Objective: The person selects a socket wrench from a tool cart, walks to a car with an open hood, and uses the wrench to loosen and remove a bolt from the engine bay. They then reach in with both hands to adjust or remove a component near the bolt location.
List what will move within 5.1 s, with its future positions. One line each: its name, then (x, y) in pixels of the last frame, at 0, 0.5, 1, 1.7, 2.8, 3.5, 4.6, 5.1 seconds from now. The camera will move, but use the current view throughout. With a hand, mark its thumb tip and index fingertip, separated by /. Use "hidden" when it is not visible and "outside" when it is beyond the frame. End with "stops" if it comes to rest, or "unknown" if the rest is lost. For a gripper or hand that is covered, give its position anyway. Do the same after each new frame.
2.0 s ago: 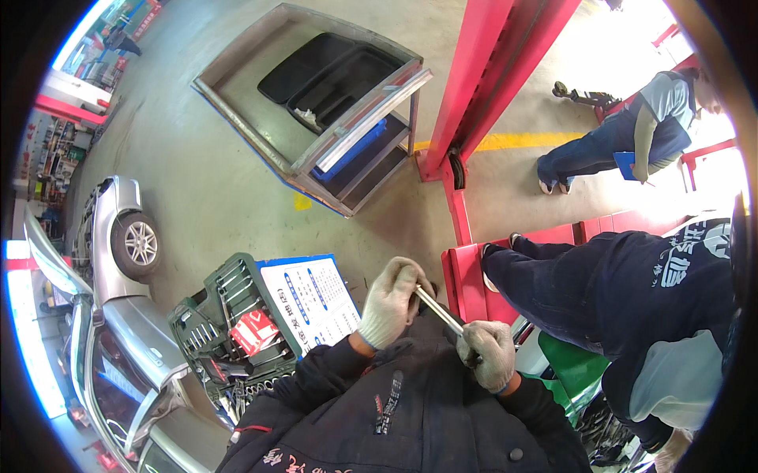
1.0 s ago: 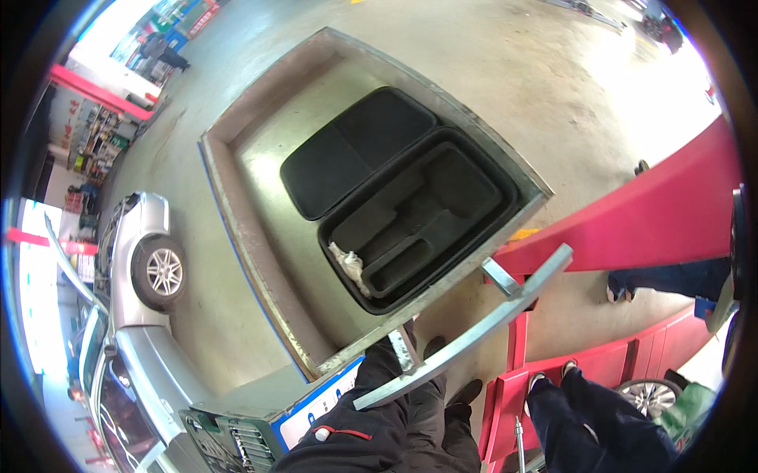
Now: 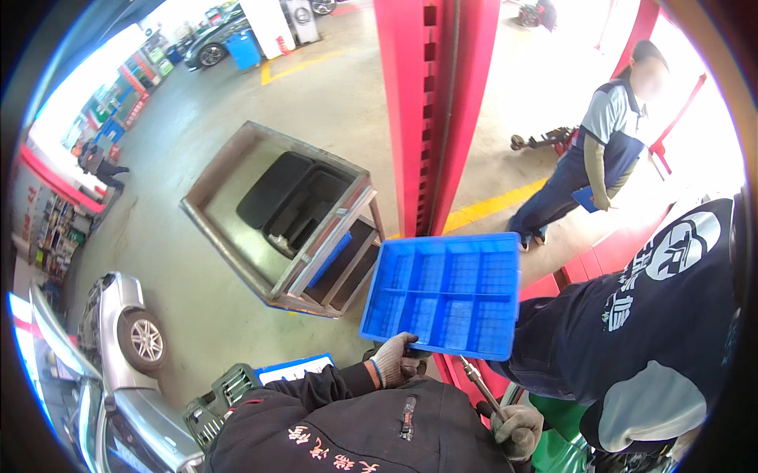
ratchet wrench with black grip: (495, 414) (481, 429) (433, 413) (395, 423) outside outside outside outside
chrome extension bar: (486, 393) (462, 394) (418, 372) (398, 371) outside outside outside outside
small chrome socket: (468, 367) (443, 365) (402, 340) (392, 339) hidden hidden hidden hidden
blue plastic compartment tray: (443, 294) (308, 176) (287, 206) (294, 205) hidden hidden hidden hidden
left hand: (415, 335)/(418, 346) (303, 243)/(312, 247) (310, 210)/(324, 216) (320, 188)/(316, 190) (465, 463)/(460, 448) outside outside outside
right hand: (515, 433)/(498, 439) (486, 437)/(474, 438) (434, 409)/(426, 417) (404, 411)/(392, 416) outside outside outside outside

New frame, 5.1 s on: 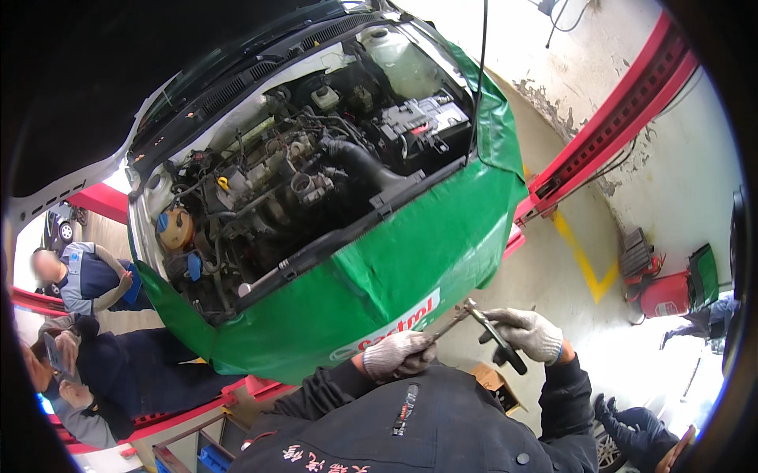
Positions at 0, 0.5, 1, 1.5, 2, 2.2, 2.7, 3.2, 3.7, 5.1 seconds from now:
ratchet wrench with black grip: (500, 341) (518, 276) (542, 245) (631, 175) (635, 138) (609, 99) (523, 28) (400, 28) (335, 92) (335, 94)
chrome extension bar: (445, 326) (475, 273) (522, 237) (601, 167) (600, 129) (574, 95) (490, 39) (386, 56) (338, 111) (331, 122)
small chrome socket: hidden hidden hidden (586, 155) (587, 116) (559, 84) (469, 33) (368, 58) (324, 117) (316, 126)
left hand: (432, 335)/(426, 357) (466, 283)/(459, 286) (516, 236)/(505, 237) (484, 131)/(467, 122) (487, 139)/(467, 128) (493, 139)/(472, 127) (491, 136)/(472, 133) (485, 151)/(472, 151) (491, 152)/(480, 156) (442, 92)/(428, 85)
right hand: (502, 334)/(483, 315) (489, 274)/(480, 257) (542, 247)/(514, 240) (619, 181)/(602, 171) (616, 141)/(601, 134) (589, 105)/(573, 97) (512, 45)/(490, 41) (409, 52)/(390, 60) (352, 108)/(354, 108) (346, 118)/(337, 124)

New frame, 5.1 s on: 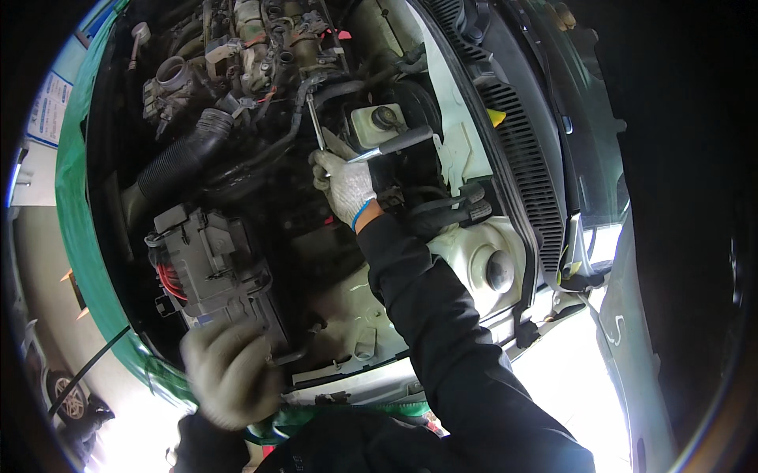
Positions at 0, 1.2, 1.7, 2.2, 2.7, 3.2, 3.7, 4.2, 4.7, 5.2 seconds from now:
ratchet wrench with black grip: (386, 147) (389, 144) (313, 170) (388, 127) (327, 130) (302, 179) (289, 180) (280, 163) (294, 158) (287, 145)
chrome extension bar: (317, 128) (321, 122) (320, 119) (317, 133) (320, 142) (323, 150) (332, 158) (332, 140) (333, 133) (333, 132)
small chrome socket: (310, 99) (312, 100) (312, 99) (308, 98) (304, 96) (313, 121) (331, 116) (330, 116) hidden hidden
left hand: (248, 362)/(255, 342) (324, 126)/(331, 136) (329, 119)/(336, 122) (309, 109)/(323, 118) (307, 116)/(308, 122) (320, 135)/(329, 145) (335, 136)/(331, 147) (316, 114)/(331, 129) (303, 154)/(291, 135) (282, 144)/(279, 134)
right hand: (318, 156)/(314, 140) (333, 143)/(327, 136) (327, 149)/(329, 139) (330, 138)/(324, 136) (318, 150)/(324, 136) (323, 185)/(338, 158) (320, 205)/(322, 198) (321, 181)/(323, 176) (315, 180)/(322, 176) (308, 176)/(315, 178)

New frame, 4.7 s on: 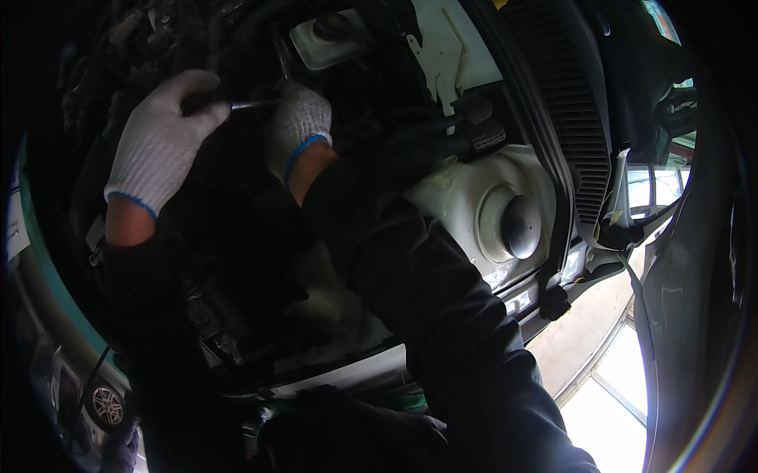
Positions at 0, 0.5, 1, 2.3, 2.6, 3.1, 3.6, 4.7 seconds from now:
ratchet wrench with black grip: (231, 106) (221, 94) (219, 89) (217, 101) (218, 84) (221, 91) (219, 115) (220, 109)
left hand: (219, 102)/(208, 83) (202, 96)/(203, 86) (200, 89)/(200, 77) (200, 114)/(186, 103) (212, 91)/(191, 85) (215, 96)/(193, 93) (208, 124)/(187, 125) (213, 115)/(189, 104)
right hand: (273, 123)/(282, 117) (261, 122)/(273, 122) (255, 121)/(268, 112) (279, 71)/(260, 76) (280, 61)/(261, 62) (284, 75)/(265, 69) (286, 73)/(271, 67) (290, 65)/(273, 83)

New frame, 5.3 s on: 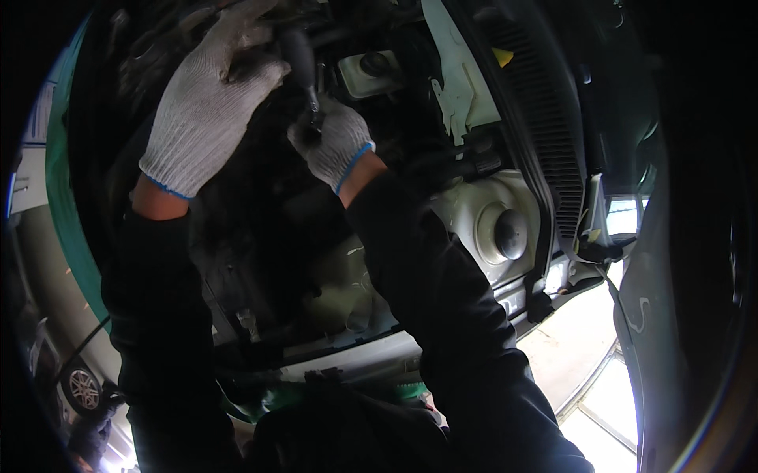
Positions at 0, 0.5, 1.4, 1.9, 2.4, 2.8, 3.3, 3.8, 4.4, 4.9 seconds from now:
ratchet wrench with black grip: (306, 77) (376, 384) (389, 466) (413, 455) (444, 439) (473, 421) outside outside (412, 132) (370, 26)
chrome extension bar: hidden (326, 296) (370, 466) hidden hidden hidden hidden hidden hidden hidden
small chrome socket: hidden hidden hidden (285, 419) (371, 431) (407, 439) outside (372, 465) hidden hidden
left hand: (268, 73)/(272, 41) (294, 292)/(283, 258) (349, 463)/(349, 458) (292, 424)/(296, 405) (369, 444)/(376, 415) (402, 452)/(409, 427) outside/(409, 456) outside/(418, 427) (304, 134)/(343, 146) (333, 90)/(333, 85)
right hand: (306, 106)/(306, 109) (345, 320)/(326, 290) outside/(377, 457) (536, 287)/(555, 271) (543, 228)/(556, 212) (478, 430)/(456, 401) outside (395, 464)/outside (507, 58)/(473, 63) outside

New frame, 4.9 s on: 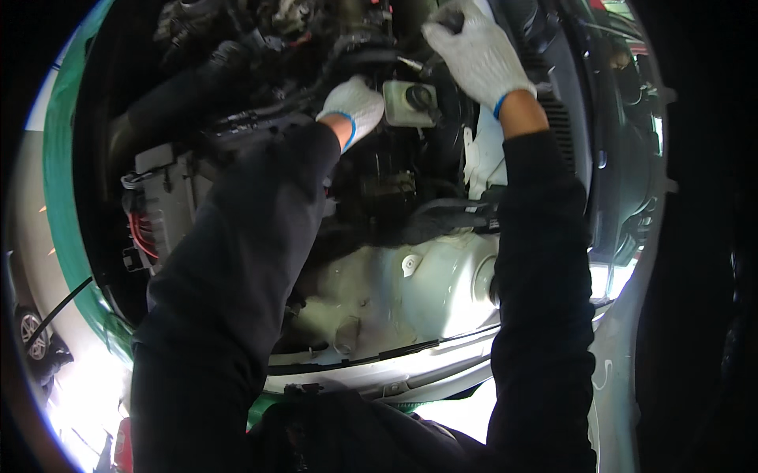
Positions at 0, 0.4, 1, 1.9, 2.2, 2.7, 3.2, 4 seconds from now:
left hand: (361, 104)/(361, 100) (356, 88)/(385, 73) (349, 92)/(369, 79) (362, 44)/(349, 37) (366, 38)/(352, 35) (361, 46)/(354, 52) (341, 57)/(352, 58) (354, 52)/(351, 58)
right hand: (427, 28)/(440, 14) (415, 29)/(423, 34) (419, 28)/(428, 42) (404, 77)/(404, 71) (399, 80)/(400, 79) (384, 65)/(376, 77) (384, 67)/(380, 76) (383, 72)/(383, 78)

